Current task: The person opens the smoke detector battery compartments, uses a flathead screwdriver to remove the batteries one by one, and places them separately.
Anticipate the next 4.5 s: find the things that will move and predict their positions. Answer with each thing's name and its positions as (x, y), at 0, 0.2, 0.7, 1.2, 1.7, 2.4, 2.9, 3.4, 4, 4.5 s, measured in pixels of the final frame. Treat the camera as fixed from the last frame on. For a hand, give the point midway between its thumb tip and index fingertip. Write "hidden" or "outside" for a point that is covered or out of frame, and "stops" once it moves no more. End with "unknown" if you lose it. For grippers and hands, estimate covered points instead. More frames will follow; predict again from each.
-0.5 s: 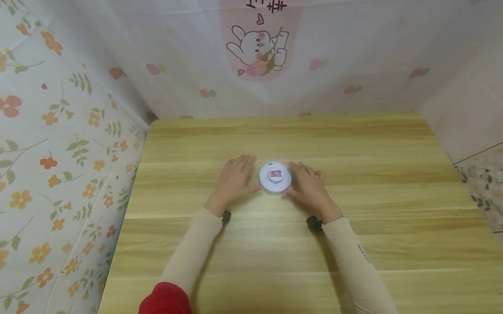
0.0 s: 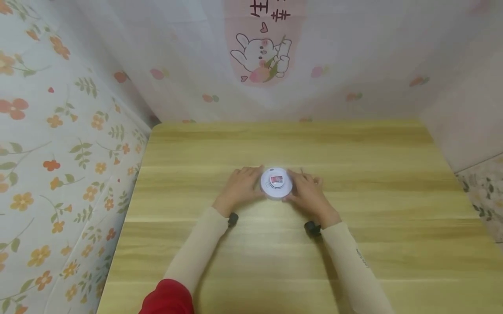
round white smoke detector: (276, 183) (276, 184) (277, 184) (276, 183) (276, 184) (272, 195) stops
left hand: (269, 181) (270, 184) (270, 185) (268, 182) (268, 178) (261, 188) (261, 186) (262, 182) (266, 183) (268, 194)
right hand: (288, 185) (288, 185) (289, 187) (289, 184) (291, 180) (289, 179) (288, 183) (287, 183) (286, 187) (283, 195)

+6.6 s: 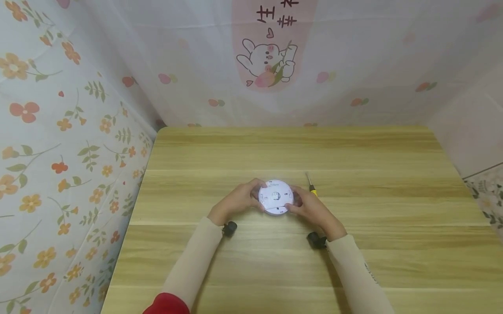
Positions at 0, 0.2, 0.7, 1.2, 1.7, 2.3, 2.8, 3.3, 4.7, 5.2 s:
right hand: (290, 198) (289, 198) (289, 195) (283, 196) stops

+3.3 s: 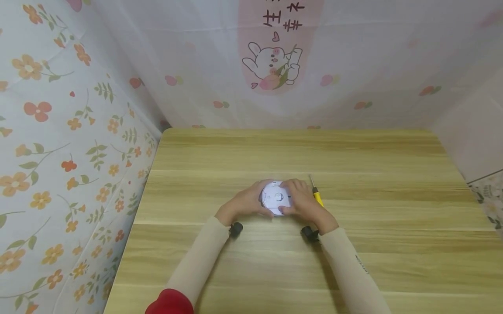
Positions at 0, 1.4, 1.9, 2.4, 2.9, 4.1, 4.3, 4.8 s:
white mounting plate: (278, 197) (279, 197) (281, 194) (303, 186) (332, 187) (339, 193) (339, 193) (336, 190)
right hand: (283, 198) (283, 198) (285, 195) (310, 188) (339, 191) (347, 196) (347, 193) (333, 190)

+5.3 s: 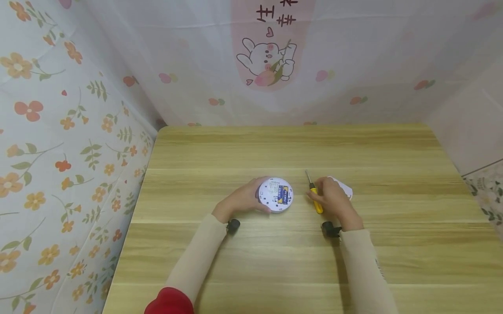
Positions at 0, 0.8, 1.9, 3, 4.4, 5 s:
yellow-handled flathead screwdriver: (314, 193) (311, 188) (304, 193) (295, 207) (288, 202) (287, 201)
right hand: (316, 190) (316, 188) (312, 191) (303, 205) stops

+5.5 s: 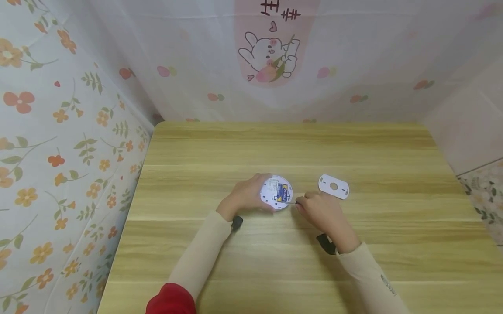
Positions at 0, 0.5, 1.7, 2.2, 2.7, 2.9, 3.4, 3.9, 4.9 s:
yellow-handled flathead screwdriver: (299, 205) (300, 206) (299, 207) (300, 207) (305, 203) (308, 197) (307, 187) (300, 183) (301, 181)
right hand: (303, 206) (302, 206) (300, 208) (302, 208) (308, 205) (310, 199) (309, 189) (305, 183) (304, 184)

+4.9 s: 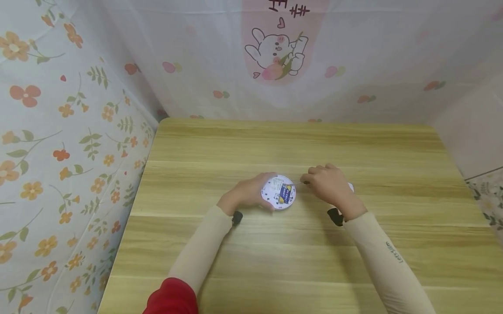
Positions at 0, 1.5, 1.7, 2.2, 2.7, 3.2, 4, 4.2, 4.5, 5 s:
yellow-handled flathead screwdriver: (306, 181) (308, 185) (308, 185) (308, 185) (307, 186) (308, 188) (320, 186) (319, 188) stops
right hand: (308, 185) (308, 186) (308, 186) (308, 186) (307, 186) (309, 187) (322, 189) stops

